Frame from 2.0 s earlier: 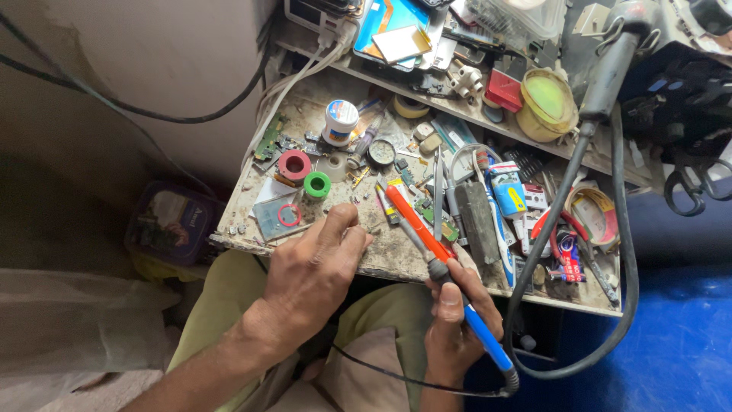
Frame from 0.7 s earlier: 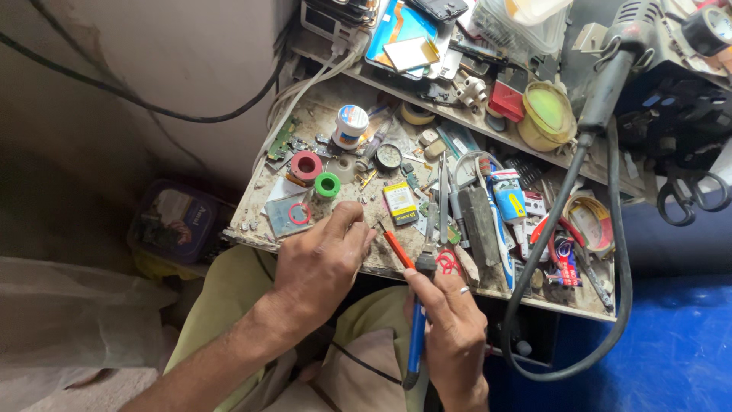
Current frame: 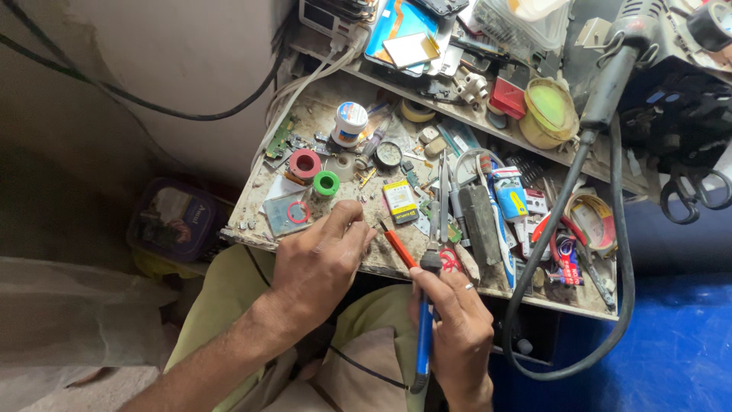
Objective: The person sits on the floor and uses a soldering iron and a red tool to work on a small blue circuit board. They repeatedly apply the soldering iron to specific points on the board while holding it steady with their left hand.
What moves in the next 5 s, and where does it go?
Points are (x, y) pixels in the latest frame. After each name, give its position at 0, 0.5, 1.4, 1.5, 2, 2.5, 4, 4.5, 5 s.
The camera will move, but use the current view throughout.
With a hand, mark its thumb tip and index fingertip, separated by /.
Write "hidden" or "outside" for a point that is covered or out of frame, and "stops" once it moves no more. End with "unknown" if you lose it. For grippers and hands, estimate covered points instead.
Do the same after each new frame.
blue-handled soldering iron: (429, 284) (437, 283) (438, 284) (440, 285) (445, 287) (466, 264) (468, 289) (467, 291) (459, 269)
red utility knife: (408, 260) (414, 259) (416, 265) (419, 264) (422, 269) (449, 238) (433, 237) stops
left hand: (374, 235)/(358, 232) (373, 234)/(358, 227) (378, 244)/(358, 241) (377, 245)/(357, 241) (379, 248)/(357, 242) (379, 246)/(359, 240) (376, 245)/(358, 247) (374, 252)/(358, 240) (373, 254)/(356, 242)
right hand: (416, 287)/(421, 267) (423, 284)/(430, 268) (423, 289)/(431, 271) (427, 287)/(433, 270) (430, 290)/(440, 273) (448, 257)/(461, 249) (441, 280)/(452, 270) (441, 284)/(449, 275) (432, 266)/(441, 249)

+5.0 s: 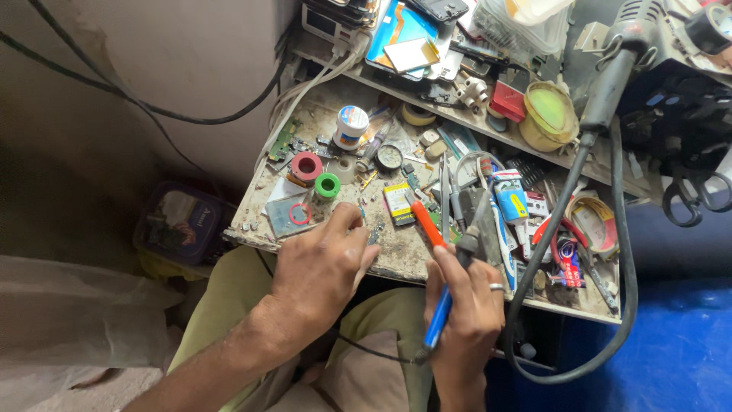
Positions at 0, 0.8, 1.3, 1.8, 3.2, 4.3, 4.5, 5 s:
blue-handled soldering iron: (460, 268) (430, 325) (430, 313) (427, 306) (429, 304) (434, 301) stops
right hand: (434, 265)/(442, 247) (420, 326)/(432, 300) (423, 315)/(441, 296) (420, 308)/(422, 285) (417, 308)/(422, 284) (426, 302)/(431, 279) stops

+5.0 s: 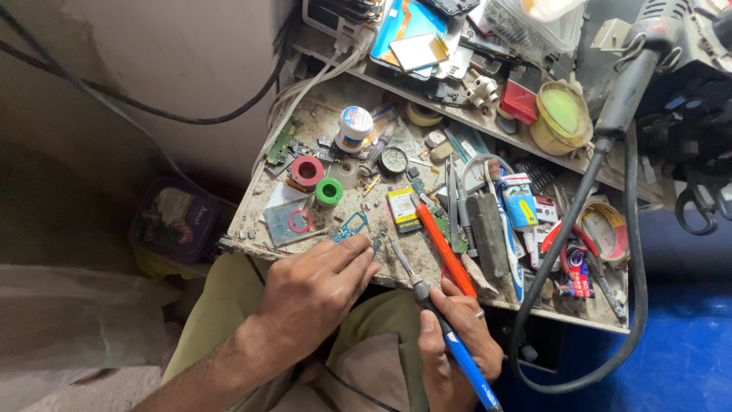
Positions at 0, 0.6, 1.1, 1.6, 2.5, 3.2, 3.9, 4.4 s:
blue-handled soldering iron: (436, 314) (436, 318) (457, 324) (464, 327) (458, 324) (537, 384) (585, 403) (549, 372)
grey rectangular block: (486, 232) (486, 232) (486, 232) (486, 232) (486, 232) (497, 233) (499, 167) (495, 207)
left hand: (374, 271)/(368, 250) (372, 271)/(360, 266) (404, 249)/(411, 234) (472, 191)/(488, 167) (412, 80)/(411, 70) (496, 290)/(527, 194) (503, 221)/(528, 116) (492, 262)/(547, 165)
right hand: (426, 313)/(436, 291) (417, 312)/(437, 292) (421, 309)/(439, 307) (431, 308)/(445, 311) (426, 304)/(437, 306) (491, 370)/(514, 360) (538, 382)/(563, 378) (502, 351)/(526, 351)

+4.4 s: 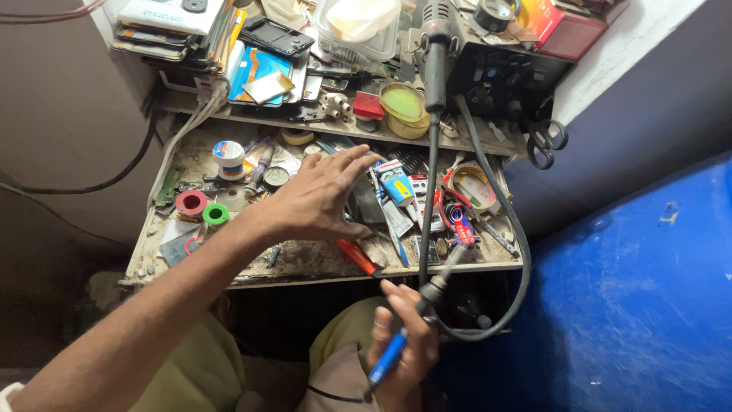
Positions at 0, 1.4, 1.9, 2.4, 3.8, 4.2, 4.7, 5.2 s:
blue-handled soldering iron: (419, 310) (351, 297) (351, 290) (348, 286) (330, 266) (328, 266) (327, 263) (326, 269)
left hand: (366, 240)/(379, 153) outside/(294, 406) outside outside/(215, 405) outside (272, 411)/outside outside outside
right hand: (381, 307)/(396, 298) (335, 303)/(332, 290) (342, 303)/(330, 289) (333, 294)/(328, 289) (335, 273)/(326, 273) (339, 273)/(328, 269) (336, 279)/(330, 276) (334, 282)/(327, 279)

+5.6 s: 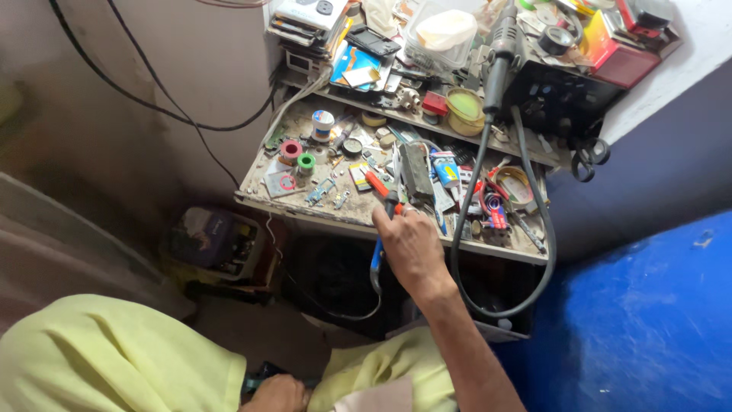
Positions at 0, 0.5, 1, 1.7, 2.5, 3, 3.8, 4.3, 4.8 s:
blue-handled soldering iron: (387, 214) (403, 220) (409, 218) (406, 216) stops
left hand: (311, 392)/(300, 395) (325, 176)/(319, 168) (345, 140)/(347, 138) (343, 135)/(338, 140) (319, 157)/(313, 144) (326, 160)/(313, 146) (324, 157)/(316, 155) (326, 153)/(321, 151) (332, 154)/(321, 147)

